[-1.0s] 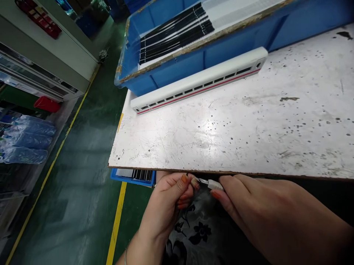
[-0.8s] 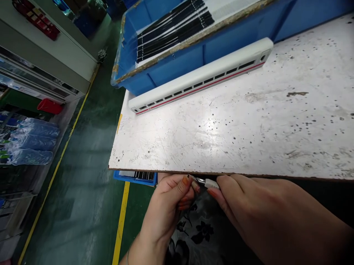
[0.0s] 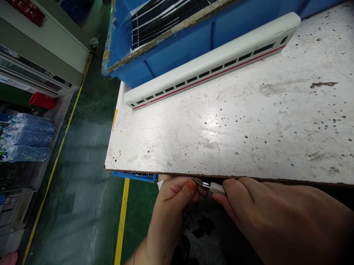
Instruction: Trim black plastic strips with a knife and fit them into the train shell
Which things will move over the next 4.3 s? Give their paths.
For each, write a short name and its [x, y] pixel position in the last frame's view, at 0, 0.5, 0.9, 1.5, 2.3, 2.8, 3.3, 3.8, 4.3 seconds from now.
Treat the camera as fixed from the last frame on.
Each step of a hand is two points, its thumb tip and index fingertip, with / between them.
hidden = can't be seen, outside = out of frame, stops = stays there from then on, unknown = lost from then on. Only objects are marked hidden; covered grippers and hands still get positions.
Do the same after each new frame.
craft knife: [216, 188] [215, 187] [215, 187] [213, 185] [213, 185] [210, 180] [212, 184] hidden hidden
black plastic strip: [194, 181] [194, 180] [194, 180] [194, 180] [194, 180] [191, 180] [190, 194] hidden hidden
left hand: [198, 179]/[204, 198] [199, 179]/[203, 202] [199, 179]/[202, 201] [199, 178]/[197, 203] [196, 177]/[198, 203] [197, 180]/[200, 197] [204, 204]/[197, 204] unknown
right hand: [224, 197]/[236, 216] [224, 198]/[237, 218] [227, 199]/[237, 218] [227, 208]/[234, 218] [236, 214]/[235, 218] [242, 201]/[235, 211] [221, 190]/[230, 202] unknown

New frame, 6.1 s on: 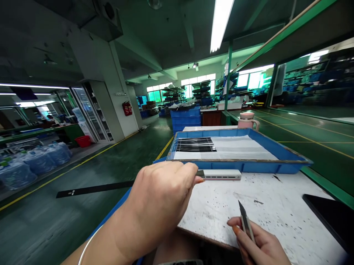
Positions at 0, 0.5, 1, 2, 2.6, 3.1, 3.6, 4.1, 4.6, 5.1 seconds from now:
craft knife: hidden hidden [245, 225] outside [237, 258] outside [236, 259] [236, 258] [237, 263] [236, 263]
black plastic strip: [131, 184] [131, 184] [127, 189] [221, 250] [218, 248] [218, 250] [219, 248] stops
left hand: [198, 177]/[194, 180] [197, 182]/[195, 183] [196, 187]/[194, 188] [226, 247]/[229, 264] [221, 242]/outside [220, 245]/outside [221, 243]/outside [221, 243]/outside stops

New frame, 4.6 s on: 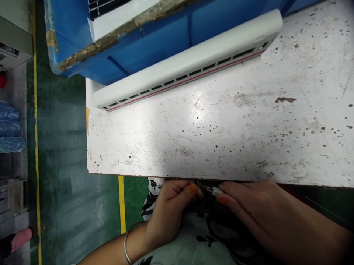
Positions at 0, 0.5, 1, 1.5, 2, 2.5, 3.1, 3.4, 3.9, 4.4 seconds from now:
craft knife: [217, 191] [216, 189] [216, 190] [216, 189] [217, 189] [216, 189] [217, 189] [225, 195] [224, 215] [232, 221]
black plastic strip: [196, 183] [196, 183] [196, 184] [196, 184] [197, 183] [196, 183] [196, 184] [191, 197] [165, 249] outside
left hand: [200, 184]/[201, 203] [200, 183]/[200, 202] [201, 184]/[201, 203] [200, 183]/[202, 201] [200, 183]/[202, 201] [200, 183]/[202, 201] [199, 184]/[200, 202] [192, 191]/[202, 214] [167, 216]/[187, 258] [163, 252]/[168, 232]
right hand: [218, 191]/[226, 213] [220, 191]/[228, 216] [219, 192]/[227, 216] [218, 192]/[228, 213] [218, 191]/[229, 214] [219, 192]/[226, 211] [221, 193]/[224, 209] [228, 196]/[244, 226] [223, 228]/[238, 246] [234, 237]/[246, 252]

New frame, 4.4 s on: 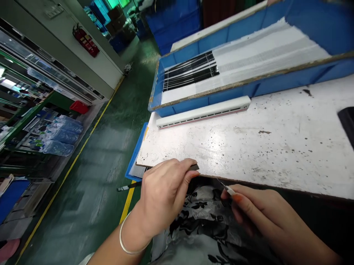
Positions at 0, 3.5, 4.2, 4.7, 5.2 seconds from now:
craft knife: [231, 192] hidden hidden hidden [247, 178]
black plastic strip: [157, 179] outside [6, 81] [2, 87] [131, 159]
left hand: [193, 171]/[195, 165] [104, 6]/[128, 32] [117, 30]/[134, 41] [119, 42]/[133, 43] [179, 156]/[186, 156]

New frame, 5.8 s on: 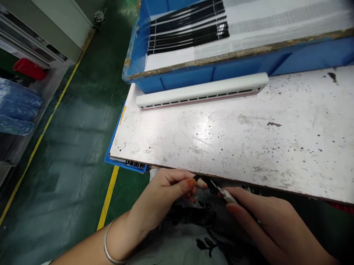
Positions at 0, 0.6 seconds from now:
craft knife: [230, 197] [216, 189]
black plastic strip: [195, 179] [189, 175]
left hand: [200, 180]/[206, 189] [191, 177]/[193, 184]
right hand: [227, 203]/[224, 214] [217, 192]/[216, 206]

